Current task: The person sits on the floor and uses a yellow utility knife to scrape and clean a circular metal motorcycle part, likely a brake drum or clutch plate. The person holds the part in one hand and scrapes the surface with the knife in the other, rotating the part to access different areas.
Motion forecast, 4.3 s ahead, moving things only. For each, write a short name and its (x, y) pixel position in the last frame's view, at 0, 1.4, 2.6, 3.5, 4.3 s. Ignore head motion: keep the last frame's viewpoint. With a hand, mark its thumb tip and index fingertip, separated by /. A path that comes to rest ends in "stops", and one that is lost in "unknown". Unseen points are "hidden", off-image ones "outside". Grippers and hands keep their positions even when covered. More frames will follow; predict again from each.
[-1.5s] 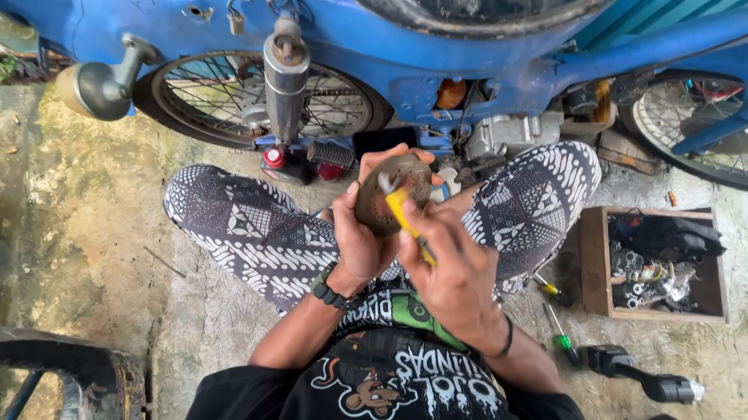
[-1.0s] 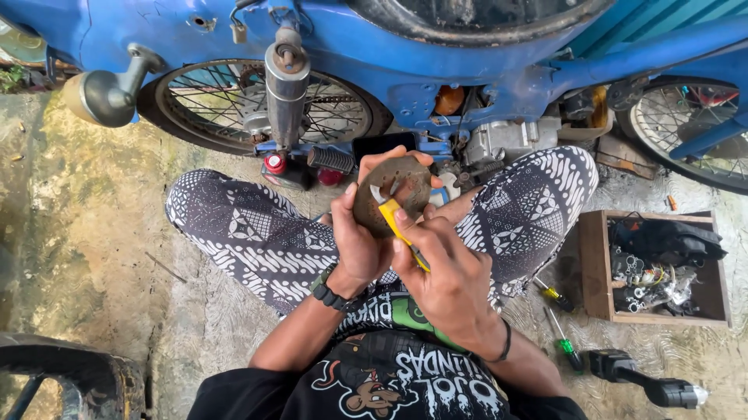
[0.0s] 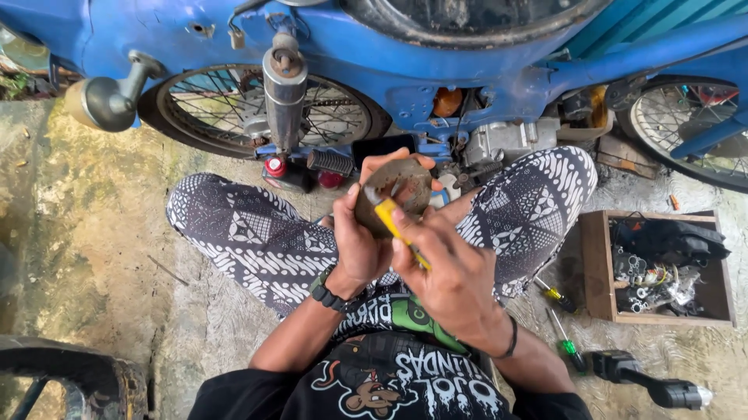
rusty round metal clutch plate: (394, 198) (413, 183) (420, 107) (413, 124) (434, 170)
yellow utility knife: (395, 226) (468, 186) (502, 115) (446, 131) (463, 184)
left hand: (355, 187)/(403, 153) (409, 155)/(420, 138) (378, 91)/(448, 52) (383, 107)/(437, 77) (404, 154)/(458, 119)
right hand: (399, 243)/(396, 219) (442, 193)/(457, 180) (499, 122)/(503, 95) (447, 136)/(447, 126) (462, 195)/(464, 179)

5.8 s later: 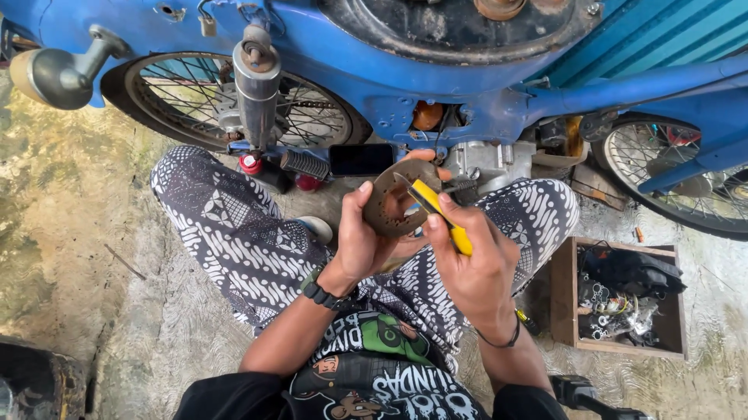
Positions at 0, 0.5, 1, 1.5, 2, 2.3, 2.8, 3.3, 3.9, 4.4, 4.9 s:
yellow utility knife: (437, 212) (441, 211) (437, 215) (426, 222) (416, 225) (429, 215) (436, 212) (435, 209) (417, 220) (414, 223) (419, 219)
right hand: (434, 219)/(439, 207) (440, 217)/(444, 205) (439, 227)/(441, 214) (421, 227)/(427, 214) (414, 231)/(419, 218) (429, 224)/(432, 215) (435, 221)/(439, 207) (432, 214)/(437, 202) (413, 226)/(418, 216) (411, 232)/(415, 218) (416, 226)/(420, 214)

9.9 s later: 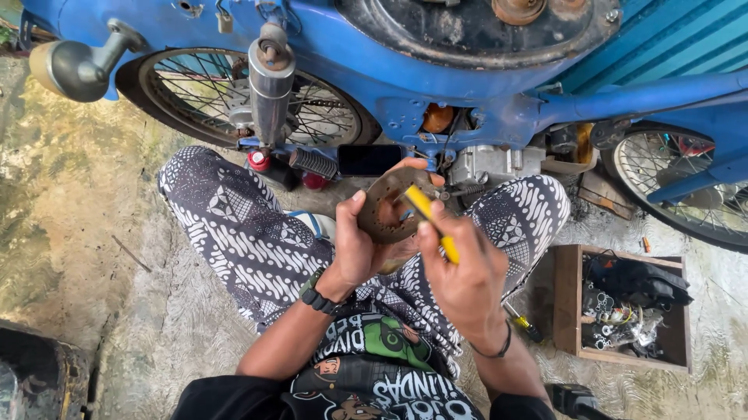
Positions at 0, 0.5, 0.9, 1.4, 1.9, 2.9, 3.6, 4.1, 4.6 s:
rusty round metal clutch plate: (397, 205) (397, 206) (399, 197) (394, 196) (394, 197) (383, 187) (386, 190) (387, 192) (389, 195)
yellow utility knife: (428, 219) (449, 217) (472, 206) (448, 196) (445, 200) (439, 210) (432, 207) (427, 206) (418, 214)
left hand: (362, 195)/(423, 161) (364, 196)/(423, 165) (368, 173)/(411, 152) (381, 171)/(403, 177) (342, 157)/(381, 181) (341, 166)/(396, 149) (346, 177)/(400, 156) (345, 189)/(405, 150) (352, 191)/(410, 156)
right hand: (427, 229)/(430, 218) (442, 222)/(449, 206) (473, 209)/(472, 191) (429, 206)/(436, 195) (426, 206)/(426, 213) (430, 225)/(440, 208) (433, 218)/(436, 188) (424, 214)/(427, 185) (417, 225)/(418, 204)

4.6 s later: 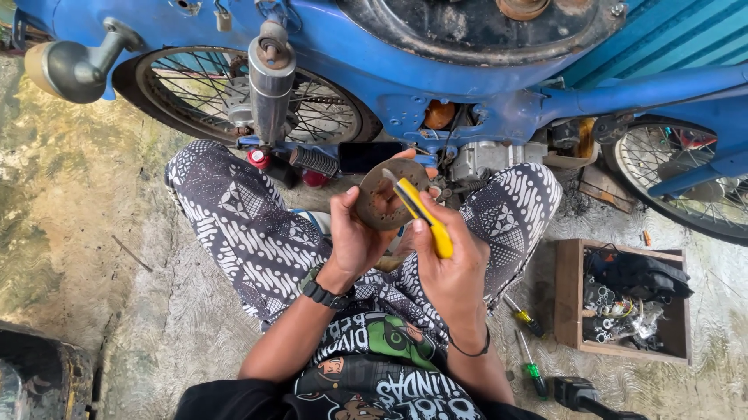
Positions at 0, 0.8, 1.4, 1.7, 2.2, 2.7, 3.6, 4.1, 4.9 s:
yellow utility knife: (421, 212) (422, 212) (422, 212) (418, 215) (419, 214) (404, 223) (424, 216) (410, 225) (403, 232)
left hand: (354, 190)/(412, 154) (345, 191)/(402, 159) (341, 198)/(400, 152) (343, 198)/(400, 152) (339, 199)/(398, 156) (339, 197)/(396, 152) (348, 199)/(403, 160) stops
right hand: (420, 224)/(421, 203) (419, 222)/(421, 203) (419, 223)/(420, 206) (418, 228)/(416, 210) (418, 222)/(418, 202) (403, 232)/(402, 213) (425, 232)/(424, 215) (409, 237)/(408, 220) (403, 239)/(401, 223)

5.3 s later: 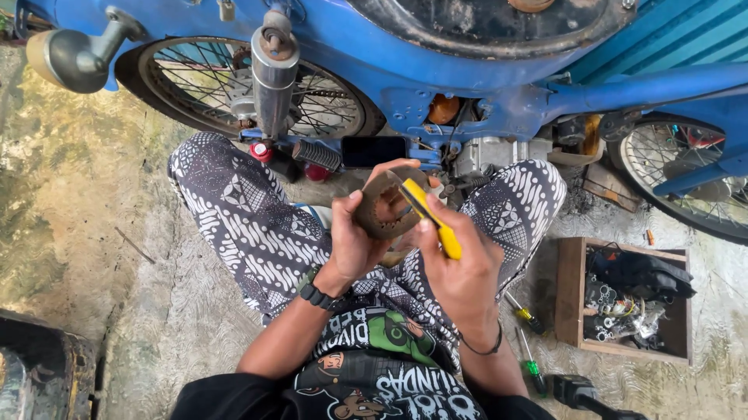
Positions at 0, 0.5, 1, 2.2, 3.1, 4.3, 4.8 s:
yellow utility knife: (428, 213) (417, 223) (407, 231) (428, 216) (432, 214) (429, 216) (422, 216)
left hand: (356, 195)/(413, 160) (357, 195)/(412, 163) (355, 195)/(412, 160) (350, 196)/(408, 157) (352, 196)/(409, 161) (343, 203)/(401, 159) (342, 206)/(395, 158)
right hand: (427, 224)/(427, 205) (418, 236)/(415, 220) (406, 239)/(404, 223) (427, 231)/(427, 214) (431, 221)/(431, 202) (427, 231)/(428, 213) (419, 232)/(421, 214)

